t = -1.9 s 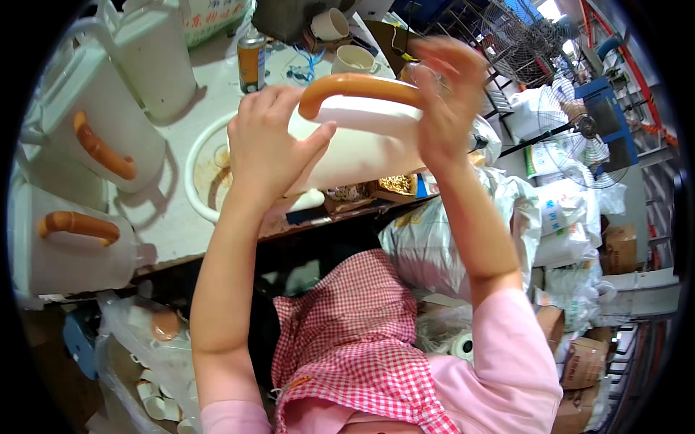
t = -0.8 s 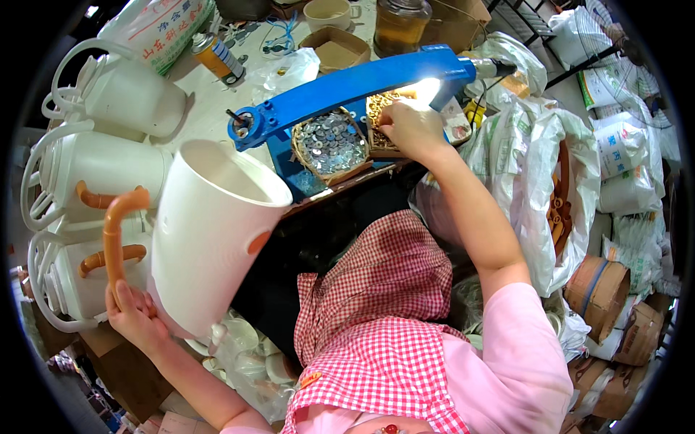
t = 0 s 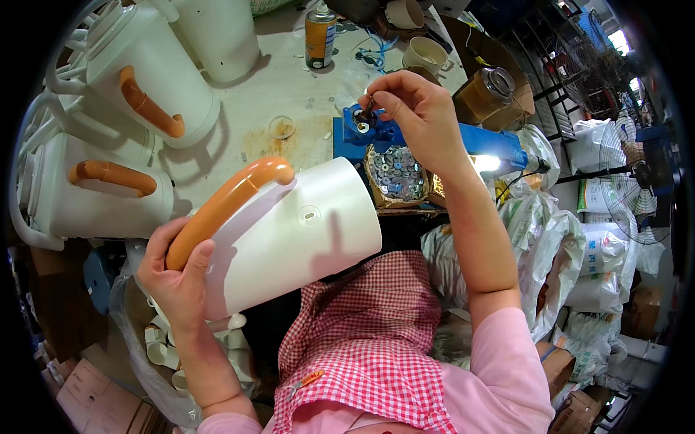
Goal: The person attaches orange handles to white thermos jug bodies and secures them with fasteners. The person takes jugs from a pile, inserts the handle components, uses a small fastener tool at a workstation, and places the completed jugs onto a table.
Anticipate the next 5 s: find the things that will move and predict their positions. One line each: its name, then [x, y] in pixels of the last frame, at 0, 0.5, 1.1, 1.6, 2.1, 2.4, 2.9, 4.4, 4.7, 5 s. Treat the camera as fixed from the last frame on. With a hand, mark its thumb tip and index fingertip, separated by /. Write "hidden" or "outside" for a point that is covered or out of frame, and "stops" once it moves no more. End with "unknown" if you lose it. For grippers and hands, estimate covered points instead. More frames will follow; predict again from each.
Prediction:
white thermos jug with orange handle: [285, 237] [290, 242] [269, 256] [276, 258] [289, 237] [284, 237] [271, 164] [316, 151] [323, 148] [326, 150]
left hand: [210, 238]/[188, 222] [215, 242]/[193, 225] [236, 230]/[219, 211] [249, 212]/[227, 195] [221, 231]/[202, 216] [216, 233]/[195, 218] [169, 162]/[143, 149] [370, 69]/[336, 61] [363, 67]/[330, 69] [352, 65]/[322, 68]
right hand: [380, 93]/[373, 91] [375, 109]/[368, 101] [396, 180]/[397, 176] [418, 167]/[416, 160] [401, 99]/[406, 92] [386, 110]/[385, 107] [354, 162]/[349, 132] [390, 111]/[374, 109] [383, 108]/[372, 105] [386, 110]/[374, 102]

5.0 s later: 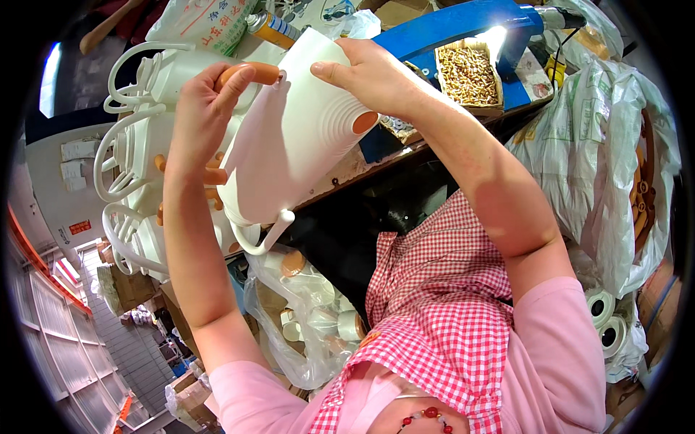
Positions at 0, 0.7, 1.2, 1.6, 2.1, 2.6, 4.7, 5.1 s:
white thermos jug with orange handle: [293, 130] [291, 130] [296, 131] [302, 126] [254, 146] [429, 221] [482, 209] [306, 264]
round white jug base cap: hidden hidden hidden hidden hidden hidden [538, 145] [344, 214]
left hand: [251, 68]/[246, 81] [269, 74]/[253, 82] [272, 75]/[252, 82] [273, 76]/[279, 73] [207, 124]/[215, 114] [403, 261]/[398, 232] [394, 324]/[380, 306] [266, 352]/[256, 347]
right hand: [315, 67]/[323, 60] [316, 66]/[325, 55] [316, 67]/[323, 58] [322, 85]/[332, 78] [466, 242]/[470, 232] [534, 302]/[540, 288] [507, 54]/[485, 65] [439, 107]/[430, 119]

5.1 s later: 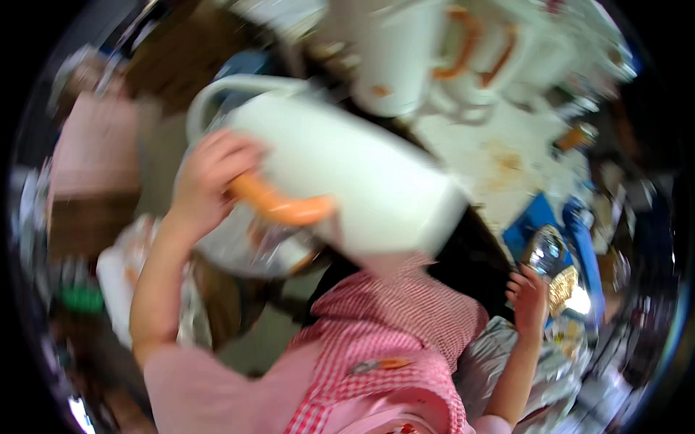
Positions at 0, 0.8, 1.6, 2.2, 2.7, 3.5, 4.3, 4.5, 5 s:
white thermos jug with orange handle: [342, 179] [249, 140] stops
white thermos jug with orange handle: [400, 49] [392, 35] [119, 242] [195, 275] hidden hidden hidden hidden hidden
white thermos jug with orange handle: [483, 60] [521, 42] [246, 157] [238, 212] stops
white thermos jug body: [525, 52] [525, 52] [525, 52] [525, 52] [526, 59] [423, 279] [415, 283] [420, 284] [429, 283]
round white jug base cap: [443, 220] [276, 108] stops
left hand: [240, 187]/[248, 172] [477, 90]/[455, 67] [81, 191]/[90, 194] [156, 250]/[155, 255] [178, 174]/[160, 162] [430, 229]/[450, 195] [406, 219]/[408, 199] [410, 224]/[412, 201] [421, 222]/[422, 201]
right hand: [537, 272]/[521, 264] [491, 79]/[492, 71] [275, 81]/[273, 102] [273, 177]/[271, 144] [571, 34]/[589, 45] [464, 210]/[475, 183] [546, 279]/[547, 279] [552, 279]/[554, 278] [586, 202]/[583, 196]

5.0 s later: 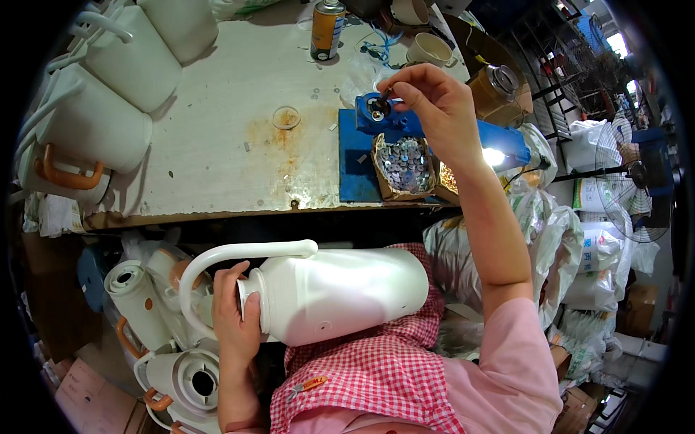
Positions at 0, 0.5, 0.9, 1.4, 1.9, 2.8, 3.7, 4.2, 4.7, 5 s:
white thermos jug body: [337, 293] [335, 290] [339, 289] [342, 290] [330, 287] [404, 123] [418, 133] [421, 132] [417, 121] [417, 128]
curved orange handle: hidden hidden hidden hidden hidden hidden hidden hidden [562, 254] [575, 268]
left hand: [258, 293]/[246, 267] [258, 288]/[247, 260] [255, 284]/[246, 258] [254, 283]/[244, 258] [224, 288]/[223, 272] [261, 96]/[276, 107] [304, 100]/[304, 105] [364, 99]/[366, 60] [357, 90]/[355, 55] [355, 96]/[356, 63]
right hand: [402, 84]/[393, 79] [396, 91]/[393, 83] [397, 167]/[395, 164] [422, 105]/[425, 102] [406, 105]/[408, 106] [510, 118]/[494, 112] [510, 131]/[501, 123] [567, 246]/[564, 245] [557, 261]/[563, 256] [572, 269]/[581, 264]

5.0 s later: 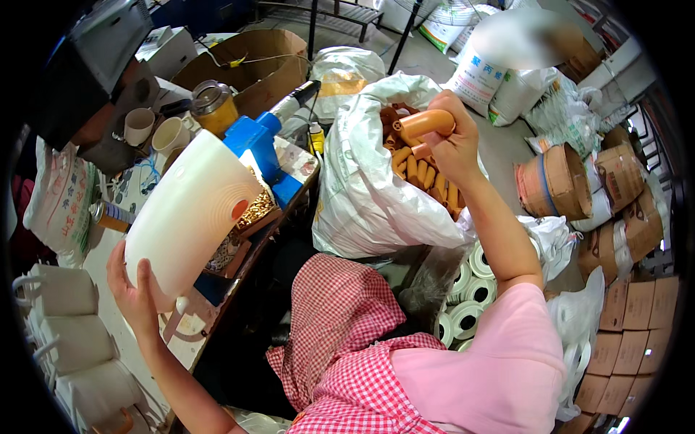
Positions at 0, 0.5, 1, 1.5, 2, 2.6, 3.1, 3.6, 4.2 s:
white thermos jug body: [190, 217] [172, 239] [178, 250] [178, 250] [181, 251] [175, 249] [171, 250] [189, 210] [160, 225]
curved orange handle: [426, 124] [137, 205] [154, 218] [132, 214] [141, 224] hidden hidden [148, 170] [94, 194]
left hand: [140, 261]/[123, 243] [153, 247]/[127, 232] [153, 238]/[130, 229] [154, 238]/[131, 230] [152, 235]/[133, 229] [155, 244]/[131, 233] [155, 243]/[135, 229] [171, 204]/[145, 199] [113, 278]/[123, 280]
right hand: [427, 127]/[425, 114] [123, 231]/[134, 216] [116, 224]/[131, 221] [119, 232]/[128, 216] [114, 226]/[129, 219] [128, 246]/[125, 225] [129, 241]/[129, 216] unknown

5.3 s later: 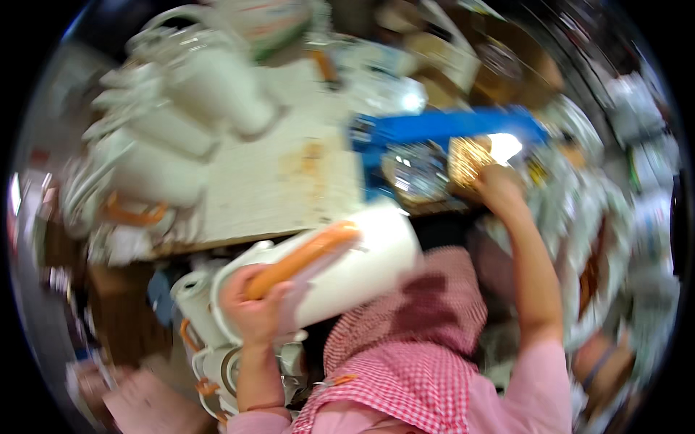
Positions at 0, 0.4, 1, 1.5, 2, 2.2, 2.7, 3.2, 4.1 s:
white thermos jug body: [331, 271] [311, 278] [320, 267] [319, 268] [331, 266] [329, 265] [326, 266] [321, 262] [338, 134]
curved orange handle: [302, 258] [297, 267] [299, 270] [288, 270] [294, 269] [294, 271] [295, 268] [280, 259] [287, 94]
left hand: [285, 278]/[261, 267] [293, 289]/[267, 277] [288, 294]/[262, 279] [272, 295]/[246, 279] [272, 298]/[246, 281] [273, 299]/[247, 282] [280, 295]/[253, 280] [254, 287]/[236, 276] [267, 116]/[248, 116]
right hand: [477, 177]/[482, 176] [488, 170]/[493, 168] [398, 104]/[394, 98] [366, 107]/[373, 103] [418, 177]/[418, 171] [416, 176]/[416, 170] [401, 119]/[397, 110] [380, 116]/[379, 108] [411, 125]/[409, 116]

